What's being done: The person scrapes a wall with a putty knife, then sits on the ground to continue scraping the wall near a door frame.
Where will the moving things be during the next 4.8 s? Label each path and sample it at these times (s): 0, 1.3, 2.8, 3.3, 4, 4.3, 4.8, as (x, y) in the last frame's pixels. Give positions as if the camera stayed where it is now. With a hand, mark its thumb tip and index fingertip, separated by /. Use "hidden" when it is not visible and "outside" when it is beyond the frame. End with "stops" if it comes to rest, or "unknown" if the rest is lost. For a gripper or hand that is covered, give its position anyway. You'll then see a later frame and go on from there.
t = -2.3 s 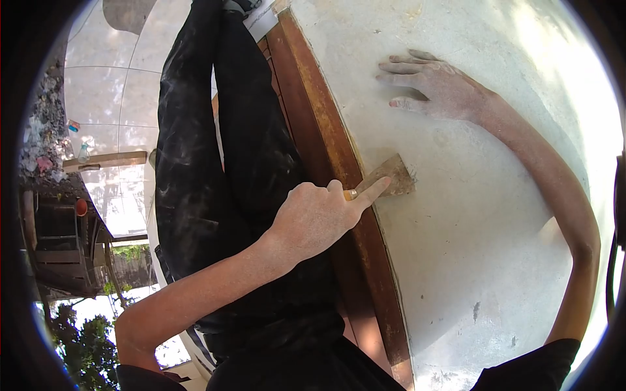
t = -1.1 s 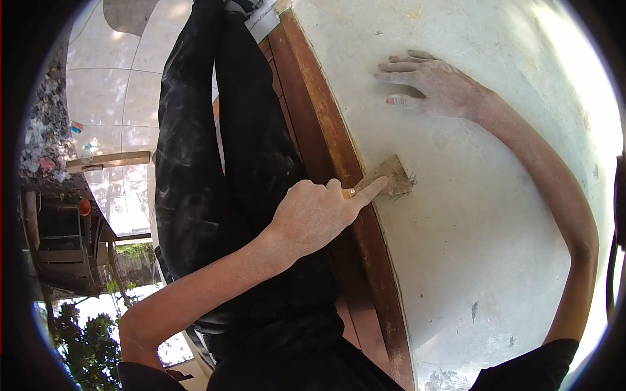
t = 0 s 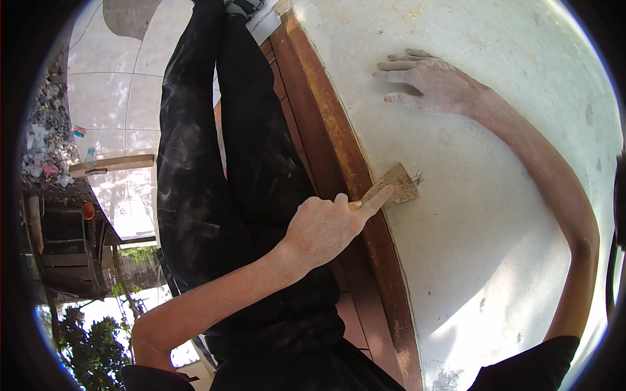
metal putty knife with yellow handle: (385, 192) (390, 185) (383, 192) (364, 203) (365, 193) (369, 193) (379, 191)
left hand: (345, 211)/(382, 183) (354, 217)/(386, 181) (345, 223)/(380, 189) (336, 226)/(368, 194) (336, 214)/(372, 185) (339, 213)/(377, 184) (340, 214)/(377, 185)
right hand: (389, 99)/(383, 70) (387, 95)/(382, 67) (383, 91)/(378, 65) (385, 87)/(381, 63) (380, 92)/(376, 67) (382, 90)/(379, 66) (378, 87)/(376, 65)

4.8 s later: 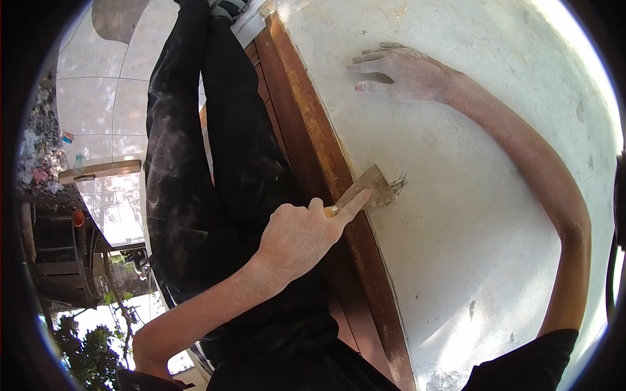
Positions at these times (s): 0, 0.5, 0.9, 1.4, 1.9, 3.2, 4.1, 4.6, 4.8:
metal putty knife with yellow handle: (361, 195) (360, 197) (352, 201) (356, 202) (400, 206) (428, 217) (414, 217) (405, 212) (405, 209)
left hand: (322, 219)/(359, 189) (321, 219)/(365, 189) (323, 220)/(357, 191) (325, 227)/(357, 194) (399, 261)/(392, 206) (362, 232)/(383, 188) (367, 159)/(370, 114) unknown

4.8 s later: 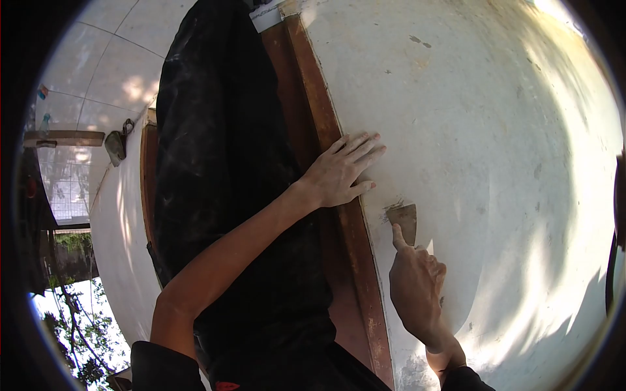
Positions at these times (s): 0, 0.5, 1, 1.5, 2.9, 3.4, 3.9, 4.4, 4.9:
metal putty knife with yellow handle: (405, 229) (401, 216) (400, 220) (399, 166) (380, 211) (376, 207) (379, 209) (370, 217) (383, 206)
right hand: (405, 261)/(402, 226) (398, 256)/(401, 218) (393, 260)/(398, 222) (391, 183)/(393, 166) (395, 73)/(395, 62) (392, 68)/(390, 60) (396, 62)/(394, 63) (396, 57)/(393, 58) (389, 61)/(385, 55)

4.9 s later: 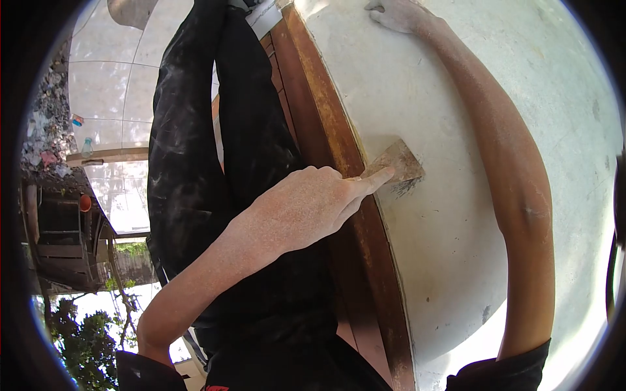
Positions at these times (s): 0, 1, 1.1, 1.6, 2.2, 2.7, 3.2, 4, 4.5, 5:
metal putty knife with yellow handle: (385, 168) (380, 172) (384, 170) (374, 183) (380, 177) (382, 177) (371, 188) (373, 186) (385, 171) (371, 186)
left hand: (350, 204)/(380, 172) (345, 206)/(373, 176) (346, 206)/(374, 176) (342, 217)/(371, 183) (343, 214)/(371, 180) (345, 211)/(372, 177) (340, 223)/(364, 191) (337, 223)/(369, 188) (349, 207)/(383, 172) (341, 217)/(375, 183)
right hand: (376, 12)/(373, 10) (380, 29)/(378, 18) (377, 37)/(376, 19) (419, 108)/(404, 71) (430, 136)/(414, 99) (424, 129)/(408, 96) (423, 125)/(408, 95) stops

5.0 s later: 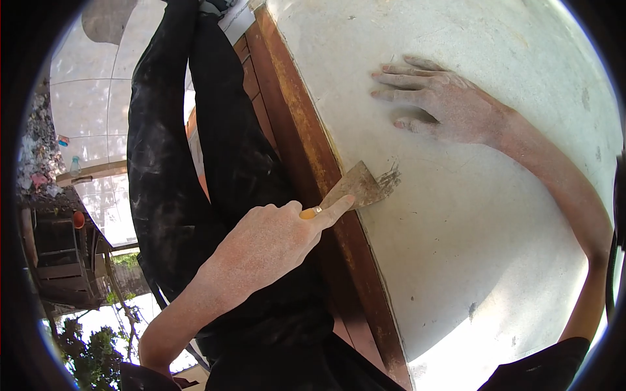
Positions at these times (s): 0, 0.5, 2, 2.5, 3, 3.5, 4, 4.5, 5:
metal putty knife with yellow handle: (346, 194) (353, 187) (351, 190) (369, 175) (362, 181) (344, 190) (344, 190) (345, 190) (361, 183)
left hand: (318, 226)/(350, 189) (314, 229)/(338, 197) (314, 224)/(348, 190) (327, 212)/(363, 179) (323, 214)/(357, 181) (304, 219)/(337, 191) (307, 216)/(344, 191) (304, 217)/(340, 192) (321, 206)/(362, 183)

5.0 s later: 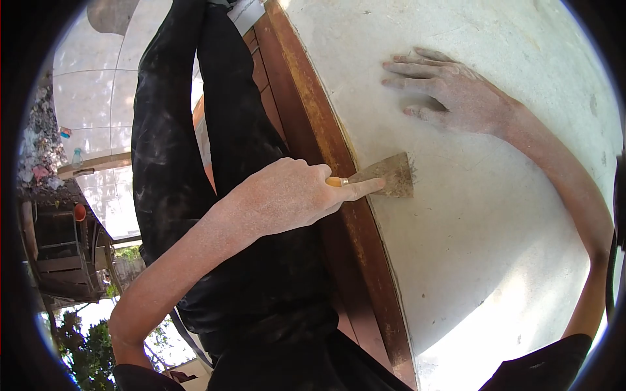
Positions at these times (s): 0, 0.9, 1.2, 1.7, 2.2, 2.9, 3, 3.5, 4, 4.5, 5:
metal putty knife with yellow handle: (377, 178) (406, 184) (351, 187) (350, 188) (342, 186) (342, 199) (344, 196) (354, 176) (350, 182) (347, 186) (342, 167)
left hand: (336, 201)/(378, 178) (357, 213)/(402, 188) (310, 212)/(347, 189) (313, 214)/(354, 190) (307, 211)/(343, 187) (316, 239)/(337, 207) (320, 235)/(341, 200) (342, 224)/(348, 179) (333, 218)/(341, 180) (317, 222)/(334, 196) (302, 195)/(313, 184)

